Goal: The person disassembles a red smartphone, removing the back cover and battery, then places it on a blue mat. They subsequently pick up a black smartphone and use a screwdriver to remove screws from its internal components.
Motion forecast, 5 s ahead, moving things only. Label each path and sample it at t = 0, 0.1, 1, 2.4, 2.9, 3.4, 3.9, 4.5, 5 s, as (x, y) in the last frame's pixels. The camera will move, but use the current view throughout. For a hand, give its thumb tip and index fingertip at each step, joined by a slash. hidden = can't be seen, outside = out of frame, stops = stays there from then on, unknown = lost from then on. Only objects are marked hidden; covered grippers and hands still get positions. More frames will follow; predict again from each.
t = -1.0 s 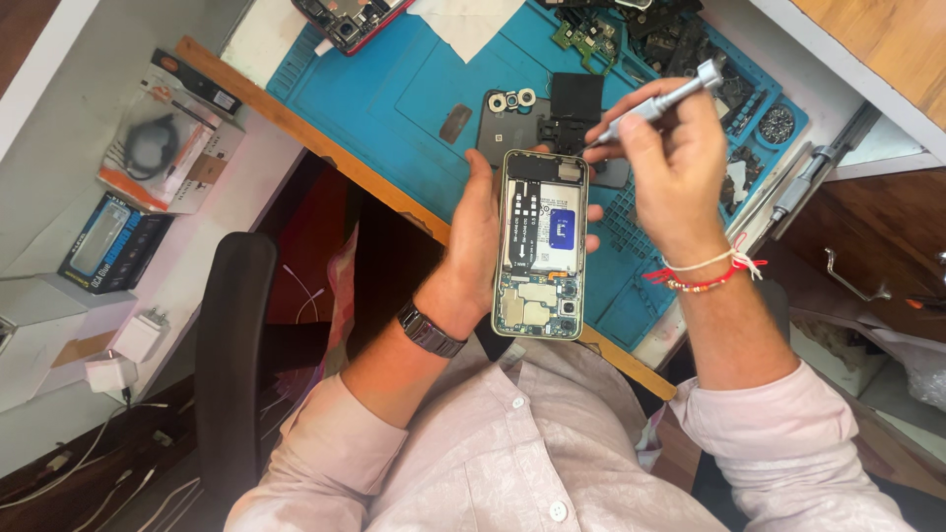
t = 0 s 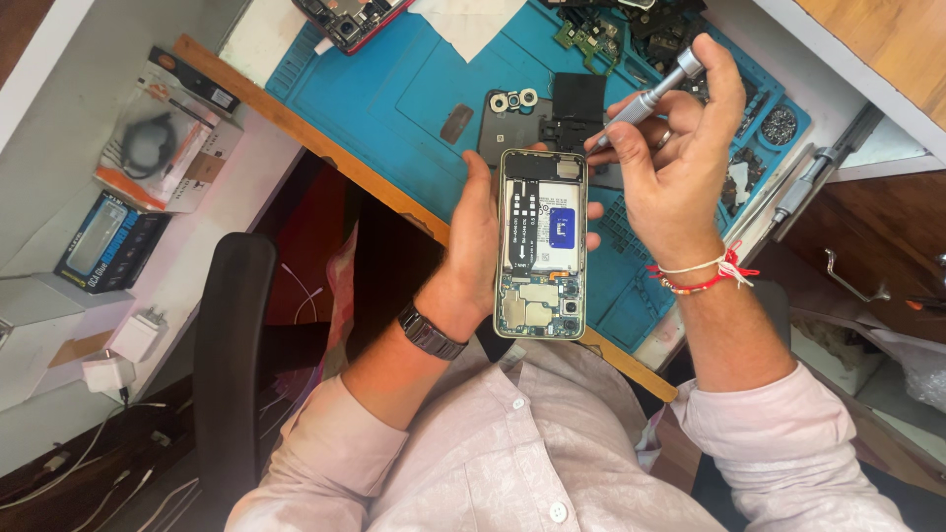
silver precision screwdriver: (640, 106) (639, 107) (602, 127) (614, 116) (667, 100) (631, 110) (618, 122) (601, 141) (601, 137)
right hand: (614, 126)/(700, 58) (612, 127)/(695, 59) (603, 138)/(624, 85) (601, 147)/(657, 63) (642, 105)/(656, 90) (605, 137)/(676, 59) (597, 150)/(661, 70) (602, 155)/(620, 101) (614, 139)/(618, 90)

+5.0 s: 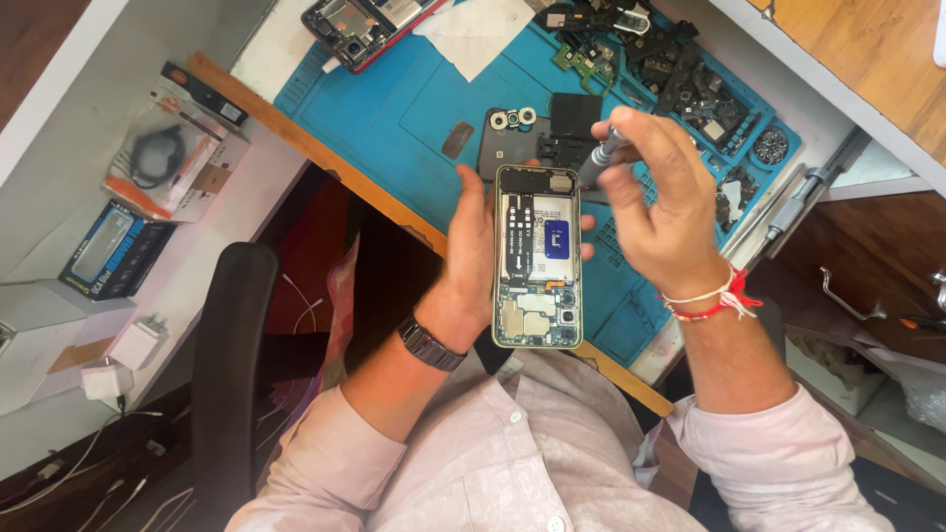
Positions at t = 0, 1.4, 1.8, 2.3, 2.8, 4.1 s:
silver precision screwdriver: (602, 155) (613, 144) (622, 138) (640, 137) (645, 127) (706, 147)
left hand: (456, 163)/(554, 164) (460, 161)/(554, 162) (460, 162)/(557, 162) (461, 163)/(554, 159) (460, 163)/(552, 161) (481, 163)/(555, 154)
right hand: (614, 157)/(618, 111) (612, 164)/(641, 93) (608, 171)/(666, 80) (612, 148)/(626, 127) (623, 135)/(626, 124) (677, 146)/(682, 145)

